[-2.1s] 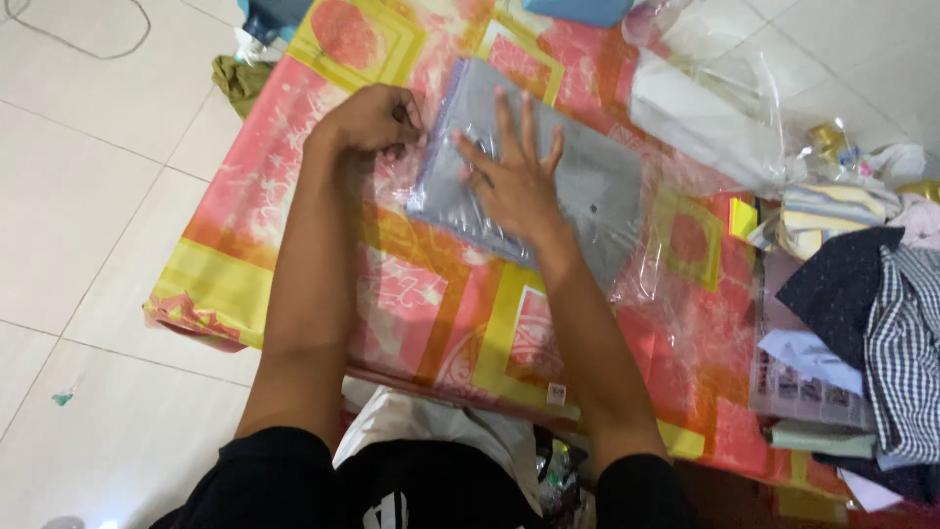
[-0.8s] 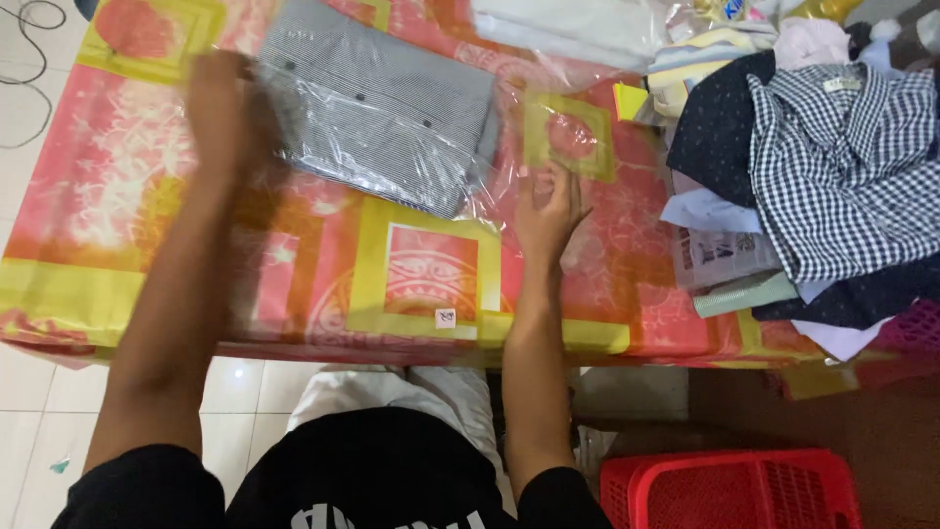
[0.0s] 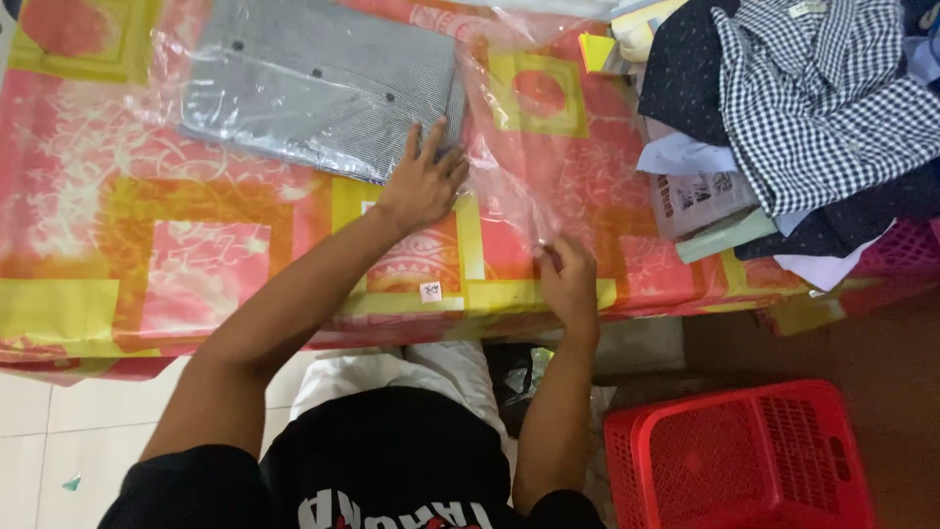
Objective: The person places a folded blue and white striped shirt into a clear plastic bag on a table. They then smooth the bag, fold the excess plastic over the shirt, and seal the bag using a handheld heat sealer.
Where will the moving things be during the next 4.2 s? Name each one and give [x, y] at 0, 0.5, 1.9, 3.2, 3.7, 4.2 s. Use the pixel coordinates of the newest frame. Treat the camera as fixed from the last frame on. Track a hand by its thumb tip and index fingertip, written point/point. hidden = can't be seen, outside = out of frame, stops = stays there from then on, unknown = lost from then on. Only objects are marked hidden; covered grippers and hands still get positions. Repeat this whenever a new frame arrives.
striped shirt in clear plastic bag: [323, 85] [352, 141] [352, 98] [335, 108] [355, 128] [357, 123]
left hand: [460, 188]/[465, 167] [332, 310]/[364, 262] [268, 320]/[252, 284] [300, 355]/[278, 300] [287, 333]/[304, 316] [302, 298]/[305, 285]
right hand: [537, 254]/[540, 257] [498, 292]/[503, 255] [473, 312]/[490, 266] [413, 308]/[403, 286] [462, 324]/[454, 307] [449, 278]/[452, 269]

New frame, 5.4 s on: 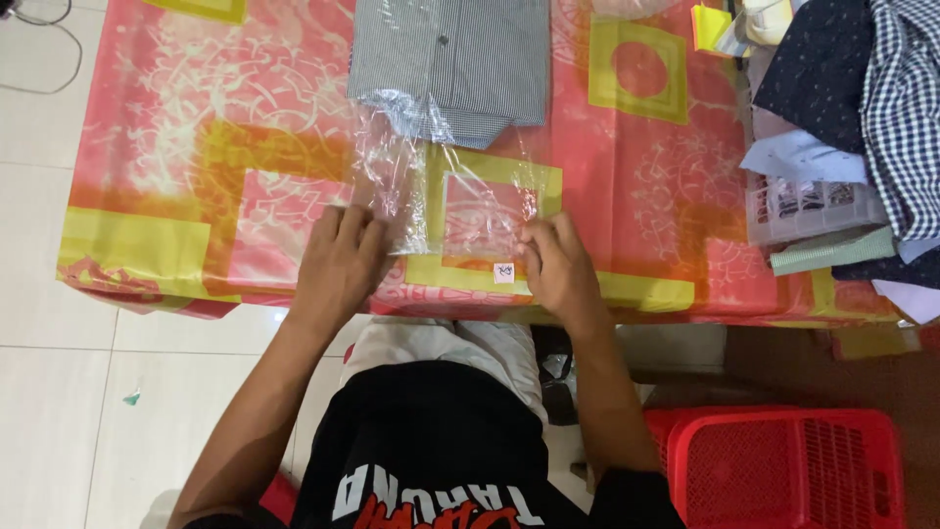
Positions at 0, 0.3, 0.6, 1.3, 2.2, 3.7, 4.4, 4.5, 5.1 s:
left hand: [388, 244]/[381, 230] [379, 261]/[379, 257] [393, 252]/[375, 241] [389, 245]/[384, 243] [391, 233]/[389, 224] [396, 211]/[398, 211] [397, 204]/[393, 187] stops
right hand: [522, 249]/[523, 241] [513, 260]/[509, 252] [518, 242]/[514, 243] [516, 250]/[508, 242] [524, 238]/[514, 235] [508, 226]/[502, 219] [509, 217]/[509, 203] [509, 214]/[511, 207] [520, 208]/[510, 196]

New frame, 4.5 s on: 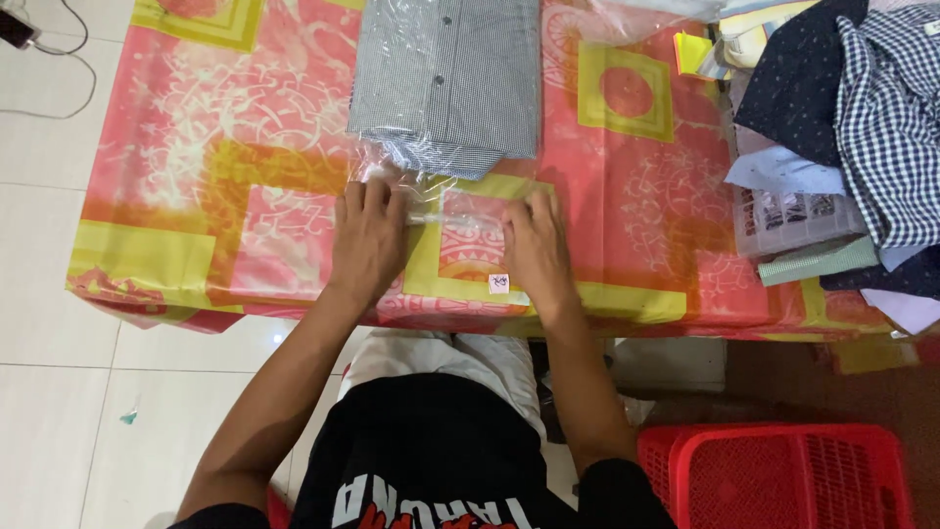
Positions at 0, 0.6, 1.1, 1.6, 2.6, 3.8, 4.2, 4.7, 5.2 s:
striped shirt in clear plastic bag: [445, 75] [447, 76] [446, 77] [447, 83] [449, 83] [458, 64] [460, 56] stops
left hand: [400, 217]/[396, 203] [404, 216]/[394, 201] [405, 214]/[404, 200] [415, 200]/[406, 192] [426, 197]/[420, 189] [438, 156]/[428, 151] [439, 155]/[432, 153] [431, 155]/[424, 149] [435, 150]/[430, 136]
right hand: [506, 227]/[508, 220] [517, 222]/[507, 210] [506, 231]/[496, 216] [497, 215]/[498, 202] [489, 204]/[489, 201] [462, 160]/[457, 144] [467, 155]/[464, 152] [457, 159]/[454, 156] [457, 153]/[456, 148]

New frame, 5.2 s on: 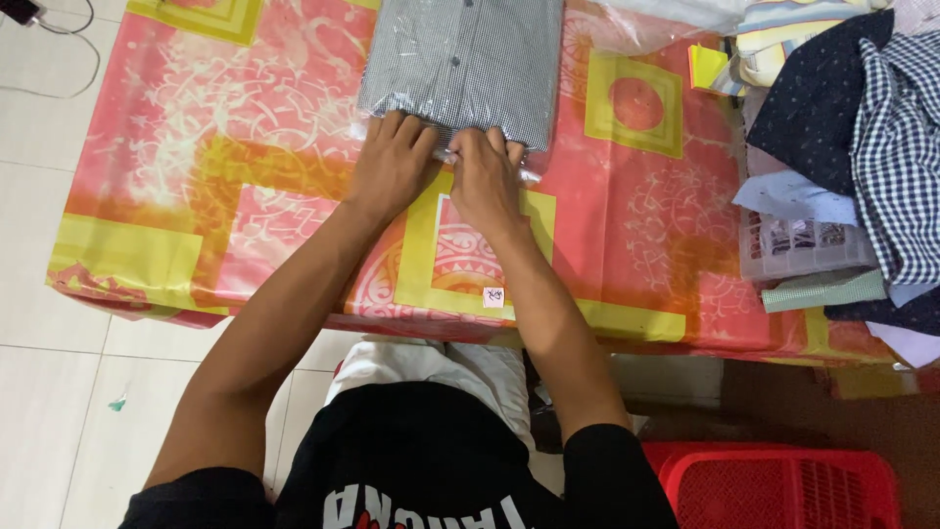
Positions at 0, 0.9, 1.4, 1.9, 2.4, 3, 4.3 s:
striped shirt in clear plastic bag: [463, 59] [476, 36] [464, 28] [450, 19] [444, 14] [446, 10] [472, 40]
left hand: [433, 156]/[428, 142] [452, 163]/[448, 152] [448, 157]/[445, 150] [447, 146]/[440, 148] [438, 136]/[436, 139] [438, 140]/[440, 140] [451, 150]/[447, 148]
right hand: [455, 161]/[454, 156] [469, 165]/[474, 160] [490, 88]/[491, 84] outside outside outside [506, 131]/[510, 105]

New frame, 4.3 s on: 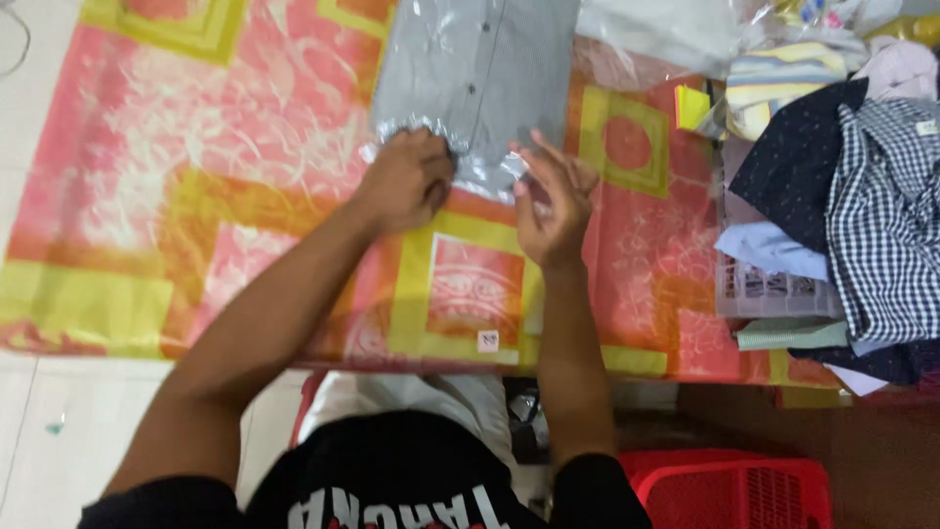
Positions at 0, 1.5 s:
right hand: [515, 182]/[521, 156] [456, 199]/[479, 177]

